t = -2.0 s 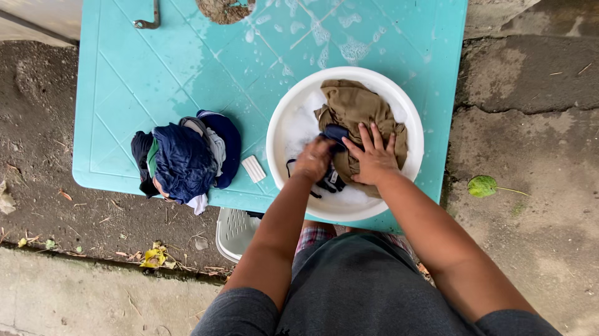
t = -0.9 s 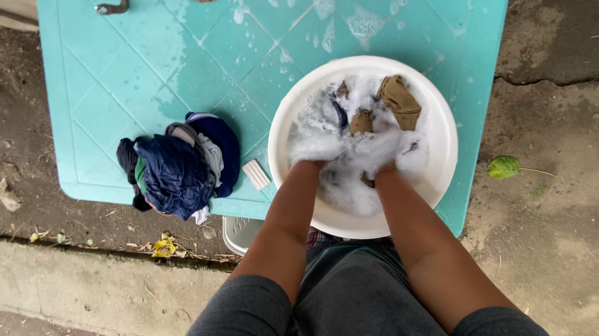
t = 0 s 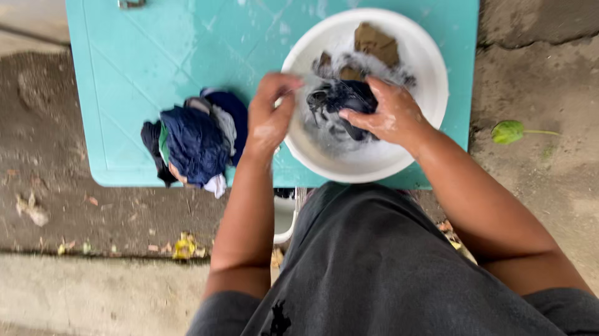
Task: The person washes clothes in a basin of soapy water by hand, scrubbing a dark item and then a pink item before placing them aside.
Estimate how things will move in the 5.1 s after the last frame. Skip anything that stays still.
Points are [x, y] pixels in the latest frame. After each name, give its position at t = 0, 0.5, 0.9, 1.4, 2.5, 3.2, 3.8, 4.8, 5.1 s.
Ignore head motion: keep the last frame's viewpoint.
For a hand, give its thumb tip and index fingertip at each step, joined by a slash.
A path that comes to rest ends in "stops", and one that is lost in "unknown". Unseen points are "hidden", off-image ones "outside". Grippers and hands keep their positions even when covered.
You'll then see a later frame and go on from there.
dark navy bra: [348, 103] [380, 131] [387, 130] [400, 118] [375, 116] [354, 123] [374, 107] [371, 122] [396, 98]
white soap bar: [264, 144] [267, 143] [263, 118] hidden hidden hidden hidden hidden hidden
left hand: [290, 101]/[293, 91] [283, 153]/[274, 138] [274, 132]/[258, 115] [345, 143]/[342, 132] [343, 89]/[344, 81] [313, 96]/[336, 88] [372, 91]/[367, 79] [335, 95]/[352, 88] [414, 109]/[399, 85]
right hand: [345, 115]/[358, 97] [373, 164]/[373, 146] [398, 135]/[389, 118] [416, 126]/[397, 114] [372, 123]/[353, 116] [378, 110]/[352, 111] [376, 119]/[353, 114] [401, 92]/[382, 92] [425, 108]/[393, 91]

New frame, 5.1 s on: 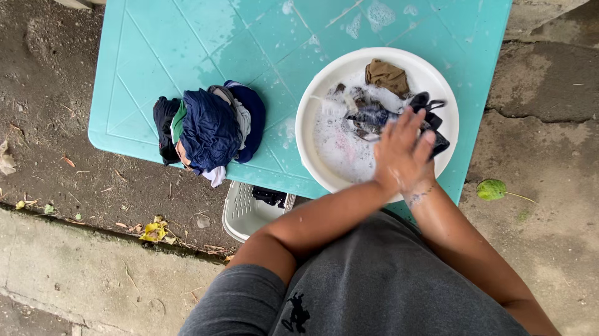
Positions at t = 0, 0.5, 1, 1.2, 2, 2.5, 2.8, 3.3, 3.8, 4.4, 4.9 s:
dark navy bra: [412, 123] [406, 129] [388, 151] [411, 162] [368, 158] [368, 146] [381, 145] [387, 151] [378, 148] [377, 151] [358, 156]
white soap bar: hidden hidden [359, 115] [351, 116] [322, 120] [306, 123] [287, 128] stops
left hand: [429, 136]/[419, 111] [412, 118]/[414, 113] [370, 116]/[372, 109] [413, 147]/[408, 124] [288, 118]/[285, 118] [304, 131]/[301, 126] [372, 173]/[369, 146] [347, 144]/[340, 125] [396, 117]/[388, 104] [361, 113]/[355, 112] [331, 146]/[331, 135]
right hand: [436, 137]/[409, 116] [426, 128]/[394, 120] [407, 136]/[393, 138] [410, 136]/[398, 131] [400, 127]/[395, 125] [409, 155]/[401, 142] [399, 174]/[398, 151] [420, 143]/[407, 139] [412, 122]/[382, 118] [391, 131]/[381, 143] [382, 177]/[378, 161]

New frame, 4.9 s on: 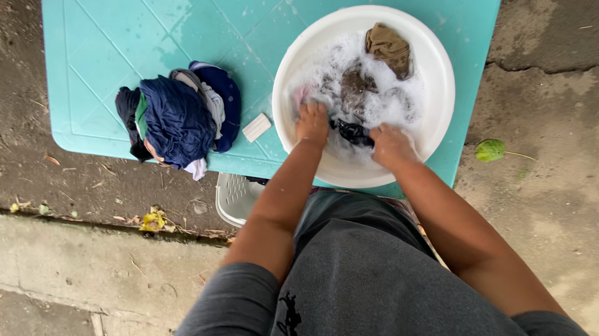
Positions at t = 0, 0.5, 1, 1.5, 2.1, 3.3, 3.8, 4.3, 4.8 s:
dark navy bra: [351, 131] [353, 127] [364, 140] [348, 115] [349, 127] [350, 124] [383, 105] [372, 119] [369, 134]
left hand: [322, 122]/[322, 109] [416, 140]/[402, 138] [365, 87]/[354, 90] [323, 99]/[315, 93] [387, 100]/[379, 113] [335, 106]/[349, 100] [329, 110]/[328, 74] [419, 145]/[413, 134] [366, 105]/[354, 107]
right hand: [378, 153]/[373, 135] [387, 95]/[369, 96] [377, 105]/[369, 116] [381, 110]/[359, 110] [361, 115]/[352, 124] [356, 132]/[354, 113] [465, 90]/[423, 104] [404, 109]/[384, 104] [374, 116]/[366, 117]

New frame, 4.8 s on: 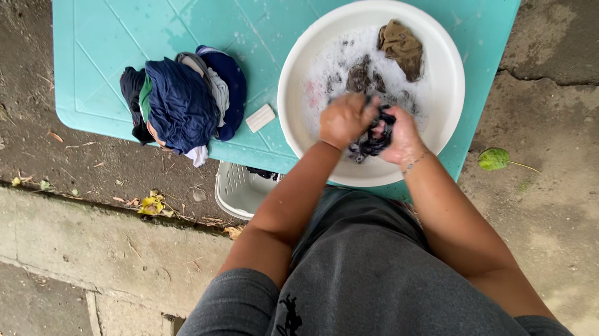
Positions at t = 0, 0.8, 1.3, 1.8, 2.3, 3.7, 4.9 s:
dark navy bra: [374, 133] [377, 125] [370, 124] [372, 142] [361, 148] [364, 132] [361, 128]
left hand: [374, 103]/[362, 105] [335, 97]/[336, 97] [411, 123]/[410, 123] [361, 134]/[350, 126] [353, 138]/[359, 123] [375, 115]/[371, 102] [362, 100]/[348, 104]
right hand: [380, 116]/[372, 116] [415, 111]/[399, 105] [389, 102]/[365, 108] [384, 159]/[385, 127] [378, 145]/[380, 131] [381, 100]/[370, 107] [367, 140]/[363, 144]

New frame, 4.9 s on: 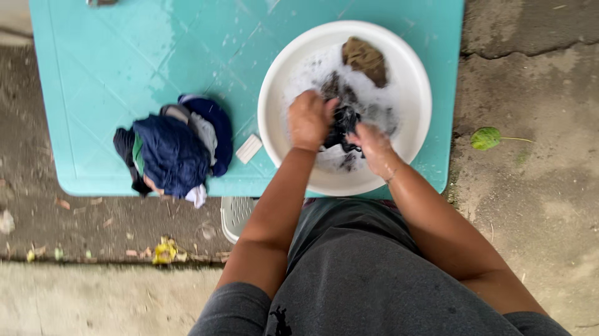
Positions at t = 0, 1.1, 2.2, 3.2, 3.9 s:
dark navy bra: [343, 128] [324, 132] [337, 146] [356, 136] [375, 109]
left hand: [334, 101]/[322, 108] [322, 120]/[324, 115] [350, 85]/[346, 102] [347, 158]/[346, 144] [353, 116]/[345, 108]
right hand: [353, 138]/[351, 142] [325, 122]/[335, 113] [338, 114]/[339, 126] [370, 142]/[379, 112] [402, 103]/[401, 97]

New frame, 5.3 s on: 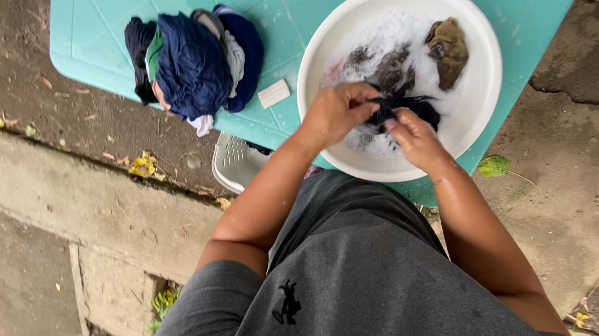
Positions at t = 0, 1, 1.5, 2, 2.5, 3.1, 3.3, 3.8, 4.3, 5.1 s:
dark navy bra: [398, 110] [399, 163] [367, 127] [375, 117] [415, 93] [427, 114] [387, 103] [367, 104] [382, 91] [377, 121]
left hand: [375, 107]/[376, 96] [446, 123]/[426, 134] [347, 67]/[339, 64] [365, 105]/[353, 75] [398, 96]/[390, 88] [451, 111]/[430, 120] [358, 87]/[371, 64] [355, 105]/[339, 80] [372, 81]/[367, 63] [412, 75]/[399, 86]
right hand: [385, 129]/[388, 126] [403, 114]/[395, 108] [384, 108]/[378, 103] [381, 151]/[398, 129] [454, 90]/[435, 85] [449, 94]/[416, 106] [417, 116]/[407, 110] [371, 124]/[372, 115] [411, 95]/[394, 87] [373, 98]/[368, 110]

